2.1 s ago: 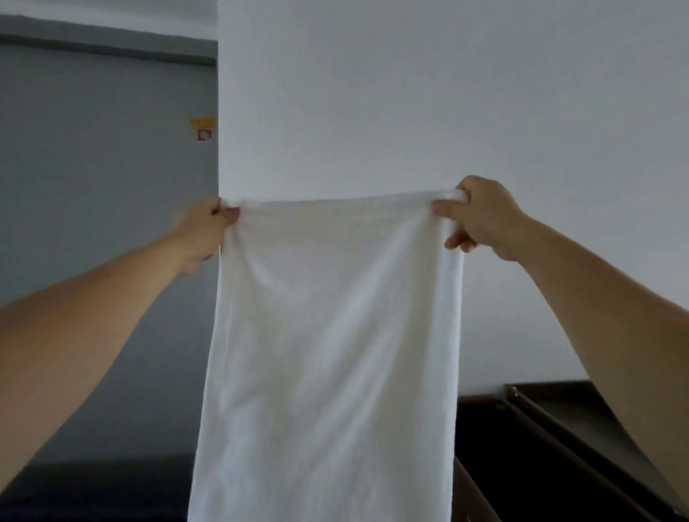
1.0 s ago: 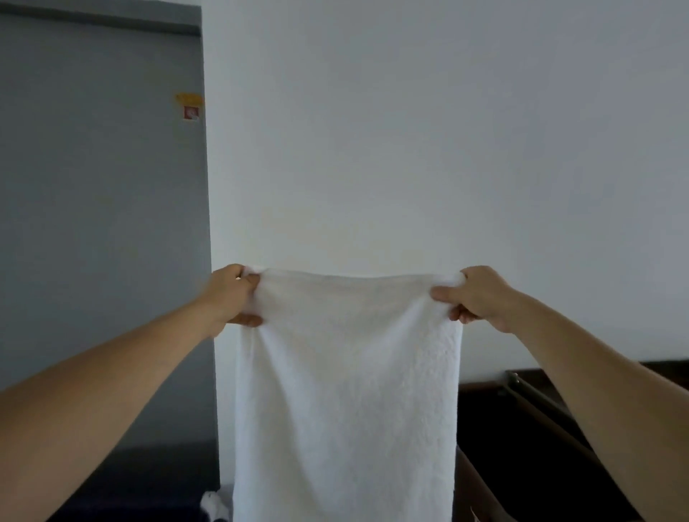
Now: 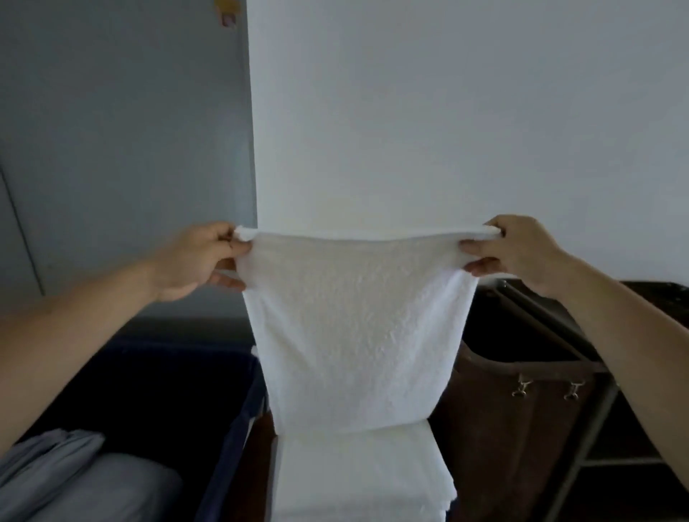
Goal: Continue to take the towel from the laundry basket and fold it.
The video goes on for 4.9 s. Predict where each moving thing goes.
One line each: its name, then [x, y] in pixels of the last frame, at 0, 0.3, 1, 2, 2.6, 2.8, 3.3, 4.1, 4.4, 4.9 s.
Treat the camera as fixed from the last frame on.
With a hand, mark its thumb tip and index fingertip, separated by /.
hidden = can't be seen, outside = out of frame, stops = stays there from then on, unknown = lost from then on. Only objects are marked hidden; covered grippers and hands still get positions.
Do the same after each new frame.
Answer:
white towel: [358, 328] [358, 395] [358, 435] [358, 423] [361, 440] [360, 438] [362, 432] [362, 428] [360, 408] [357, 406]
left hand: [248, 246]/[255, 248] [261, 323]/[265, 327] [300, 394]/[296, 402] [299, 381]/[298, 385] [303, 420]/[292, 426] [304, 441]/[297, 454] [308, 453]/[303, 470] [306, 449]/[305, 467] [311, 409]/[308, 409] [298, 422]/[301, 416]
right hand: [458, 250]/[470, 243] [446, 320]/[460, 322] [399, 387]/[404, 392] [409, 385]/[407, 383] [412, 414]/[423, 421] [422, 435]/[436, 447] [434, 445]/[448, 468] [421, 440]/[430, 456] [413, 402]/[414, 400] [417, 405]/[423, 407]

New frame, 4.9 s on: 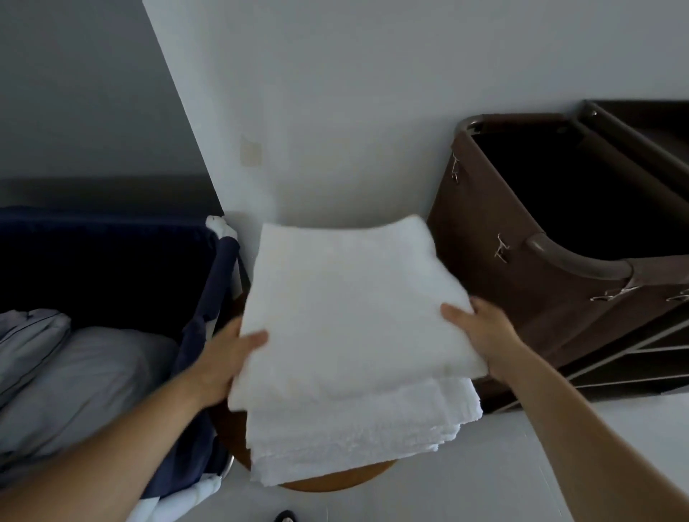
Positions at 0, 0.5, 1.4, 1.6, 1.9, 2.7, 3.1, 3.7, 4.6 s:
white towel: [351, 312] [357, 326] [360, 333] [359, 337] [357, 333] [359, 330] [356, 315] [361, 318] [359, 300]
stack of folded white towels: [355, 418] [355, 418] [355, 418] [355, 418] [355, 418] [376, 447] [376, 427] [379, 427] [379, 387]
left hand: [267, 336]/[271, 325] [261, 352]/[252, 347] [351, 370]/[327, 331] [330, 353]/[294, 312] [281, 389]/[286, 400] [286, 371]/[285, 396] [281, 347]/[282, 377] [285, 369]/[284, 393] [271, 349]/[276, 390]
right hand: [438, 310]/[446, 310] [444, 328]/[456, 338] [395, 369]/[408, 329] [411, 348]/[449, 309] [428, 366]/[424, 385] [434, 361]/[427, 376] [439, 341]/[431, 350] [445, 359]/[434, 379] [447, 337]/[426, 351]

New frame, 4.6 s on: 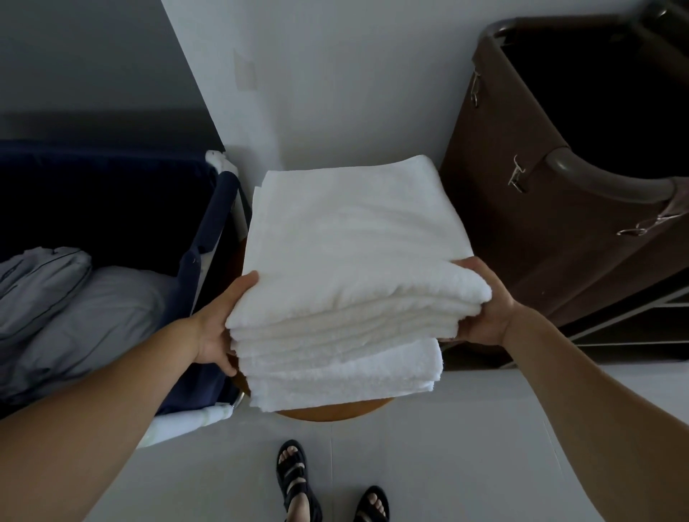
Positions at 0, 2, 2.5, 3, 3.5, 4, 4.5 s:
white towel: [353, 231] [356, 255] [356, 268] [356, 284] [409, 377] outside outside
stack of folded white towels: [355, 307] [354, 287] [354, 293] [354, 299] [412, 401] outside outside
left hand: [260, 277]/[269, 321] [276, 236]/[293, 252] unknown

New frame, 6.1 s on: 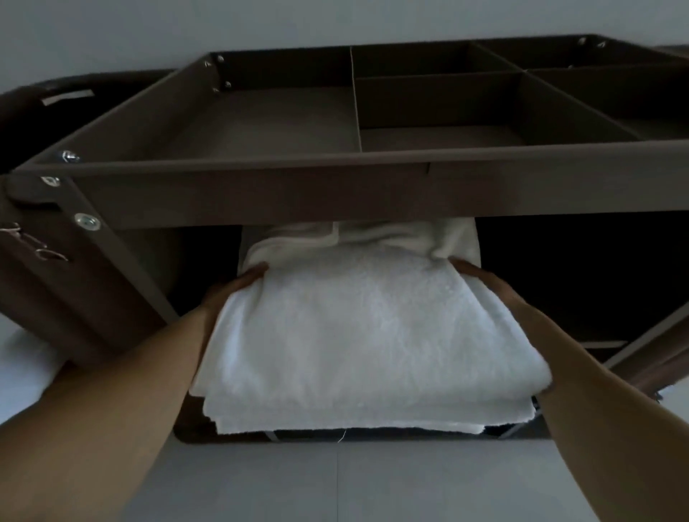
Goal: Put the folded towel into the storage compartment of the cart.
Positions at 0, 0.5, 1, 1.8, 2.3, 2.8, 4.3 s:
white towel: hidden [378, 306] [372, 305] [365, 314] [359, 306] [362, 255] [309, 241]
stack of folded white towels: hidden [377, 335] [371, 332] [366, 335] [359, 337] [363, 298] [314, 276]

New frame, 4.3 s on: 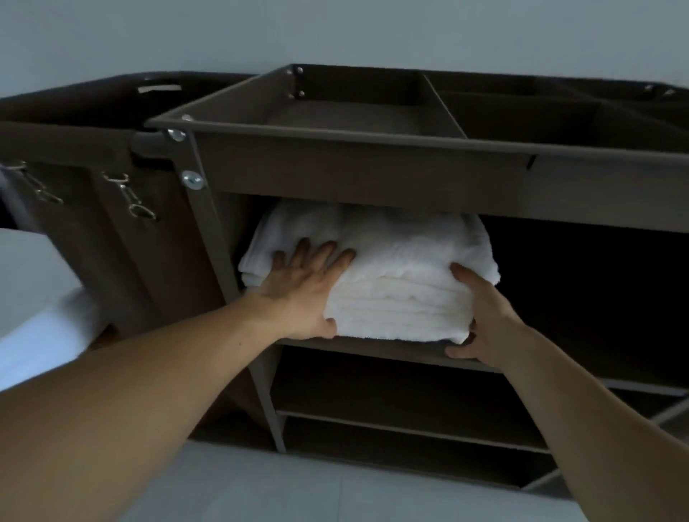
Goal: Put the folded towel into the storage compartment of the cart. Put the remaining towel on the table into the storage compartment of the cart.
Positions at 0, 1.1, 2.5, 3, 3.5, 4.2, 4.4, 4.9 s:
white towel: [371, 239] hidden hidden hidden hidden hidden [381, 250] [381, 250]
stack of folded white towels: [38, 307] [38, 307] [27, 321] [21, 325] [15, 330] outside outside outside
left hand: [337, 324]/[353, 246] outside outside unknown
right hand: [444, 266]/[456, 287] outside [63, 279]/[97, 292] unknown

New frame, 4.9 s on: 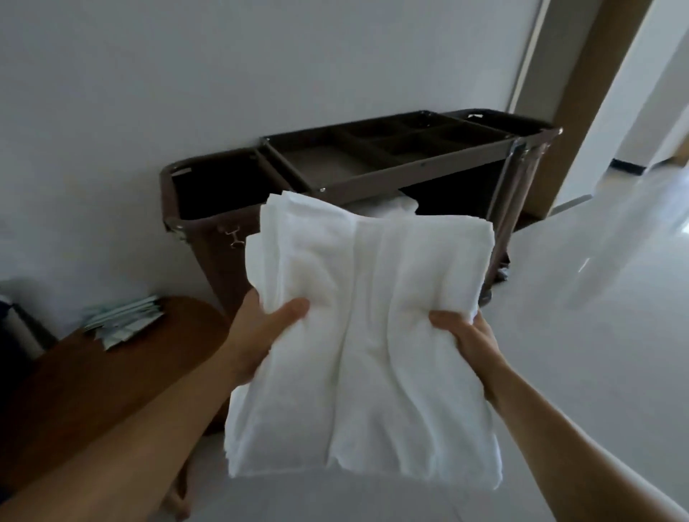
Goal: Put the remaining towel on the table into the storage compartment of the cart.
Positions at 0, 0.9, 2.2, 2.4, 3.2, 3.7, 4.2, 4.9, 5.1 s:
stack of folded white towels: [364, 339] [528, 228] [474, 224] [473, 226] [477, 214] [481, 213] [486, 213] [489, 206] [478, 204]
left hand: [307, 303]/[286, 284] [509, 217]/[474, 210] [433, 209]/[405, 226] [431, 211]/[406, 232] [451, 223]/[450, 235] unknown
right hand: [432, 320]/[441, 298] [562, 217]/[566, 208] [502, 192]/[487, 215] [503, 197]/[486, 219] unknown

